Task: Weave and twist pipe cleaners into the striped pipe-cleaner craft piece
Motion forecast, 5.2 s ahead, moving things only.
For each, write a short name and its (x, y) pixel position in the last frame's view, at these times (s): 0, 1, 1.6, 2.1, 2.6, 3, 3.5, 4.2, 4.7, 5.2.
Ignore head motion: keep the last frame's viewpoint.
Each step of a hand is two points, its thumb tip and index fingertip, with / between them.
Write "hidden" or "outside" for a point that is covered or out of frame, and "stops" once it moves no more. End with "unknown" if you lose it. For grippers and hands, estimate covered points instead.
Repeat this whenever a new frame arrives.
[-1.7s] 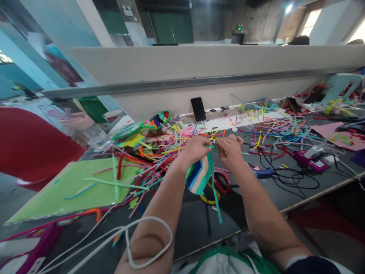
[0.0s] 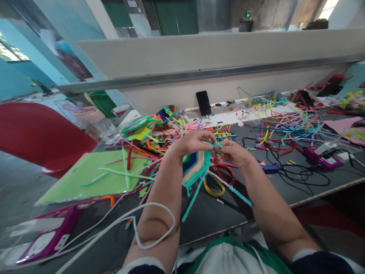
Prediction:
striped pipe-cleaner umbrella: (196, 166) (195, 156) (200, 149) (226, 119) (241, 112) (229, 110) (225, 117) (224, 119) (223, 127) (227, 144)
left hand: (214, 149)/(215, 145) (210, 134)/(211, 134) (206, 134)/(205, 137) (189, 118)/(183, 115) unknown
right hand: (216, 148)/(215, 153) (217, 146)/(217, 148) (218, 145)/(217, 142) (239, 128)/(239, 128) (249, 126)/(249, 126) (241, 123)/(243, 122) (238, 128)/(237, 128) (238, 130)/(235, 126) (234, 133)/(233, 127) (229, 138)/(226, 136)

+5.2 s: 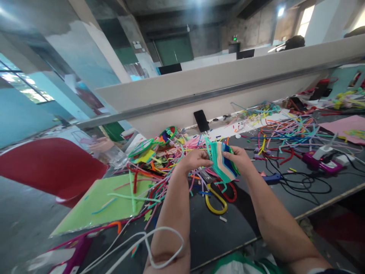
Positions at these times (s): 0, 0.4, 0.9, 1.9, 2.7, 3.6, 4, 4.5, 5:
striped pipe-cleaner umbrella: (222, 160) (221, 162) (219, 163) (220, 161) (224, 171) (226, 171) (223, 173) (221, 174) (218, 177)
left hand: (214, 164)/(207, 166) (210, 157)/(206, 152) (207, 162)/(208, 160) (209, 157)/(211, 159) (215, 161)/(218, 165) (217, 158)/(219, 156) (217, 159)/(216, 161) (216, 158)/(212, 163) (217, 162)/(222, 152)
right hand: (223, 154)/(221, 152) (221, 155)/(220, 153) (220, 155)/(220, 154) (221, 156)/(219, 151) (222, 160)/(220, 156) (224, 156)/(228, 160) (222, 158)/(225, 162) (220, 158)/(219, 158) (219, 165)/(227, 170)

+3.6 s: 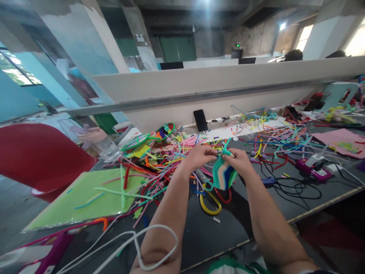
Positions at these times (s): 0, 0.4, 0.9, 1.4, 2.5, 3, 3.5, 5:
striped pipe-cleaner umbrella: (224, 172) (220, 173) (219, 174) (216, 177) (221, 162) (223, 161) (223, 163) (215, 176)
left hand: (215, 158)/(217, 156) (215, 159)/(214, 161) (214, 157)/(210, 163) (216, 162)/(222, 152) (206, 141)/(203, 146) (215, 153)/(213, 154) (217, 154)/(213, 161) (217, 152)/(215, 155)
right hand: (223, 156)/(227, 161) (221, 159)/(223, 162) (219, 158)/(217, 158) (218, 164)/(225, 171) (233, 145)/(231, 147) (236, 144)/(236, 147) (235, 145)/(237, 146) (215, 161)/(213, 156)

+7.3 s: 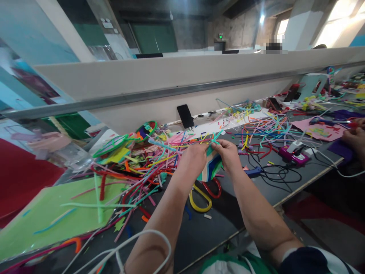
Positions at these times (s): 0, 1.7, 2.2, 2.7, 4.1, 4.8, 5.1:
striped pipe-cleaner umbrella: (211, 163) (209, 159) (209, 158) (209, 160) (203, 176) (206, 183) (208, 187)
right hand: (212, 144)/(212, 143) (219, 138)/(219, 140) (219, 138)/(220, 141) (216, 141)/(215, 143) (203, 156)/(201, 158) (203, 162)/(200, 164) (203, 165)/(198, 166)

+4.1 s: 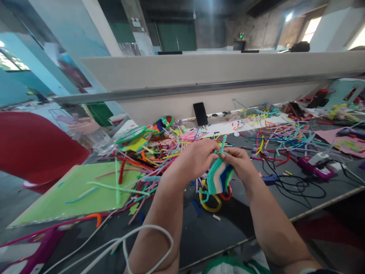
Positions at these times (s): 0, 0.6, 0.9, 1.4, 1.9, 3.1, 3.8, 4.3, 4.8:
striped pipe-cleaner umbrella: (220, 176) (223, 184) (225, 188) (220, 188) (221, 183) (220, 154) (217, 136) (212, 140) (240, 137)
left hand: (215, 153)/(219, 154) (218, 160)/(221, 164) (214, 161)/(219, 160) (204, 163)/(204, 168) (210, 147)/(206, 148) (210, 140)/(202, 149) (186, 136)/(188, 134) (186, 138)/(188, 136) (212, 139)/(215, 137)
right hand: (222, 156)/(218, 158) (221, 162)/(218, 164) (222, 165)/(216, 166) (211, 166)/(208, 170) (218, 159)/(217, 164) (240, 139)/(231, 136) (236, 141)/(232, 140) (243, 138)/(226, 142) (231, 153)/(227, 147)

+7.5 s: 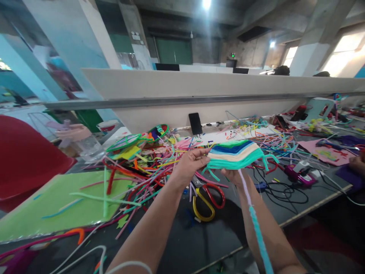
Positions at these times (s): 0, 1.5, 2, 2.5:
striped pipe-cleaner umbrella: (235, 155) (232, 155) (232, 154) (213, 151)
left hand: (212, 159)/(214, 150) (205, 168)/(208, 168) (211, 163)/(211, 163) (193, 159)/(194, 158)

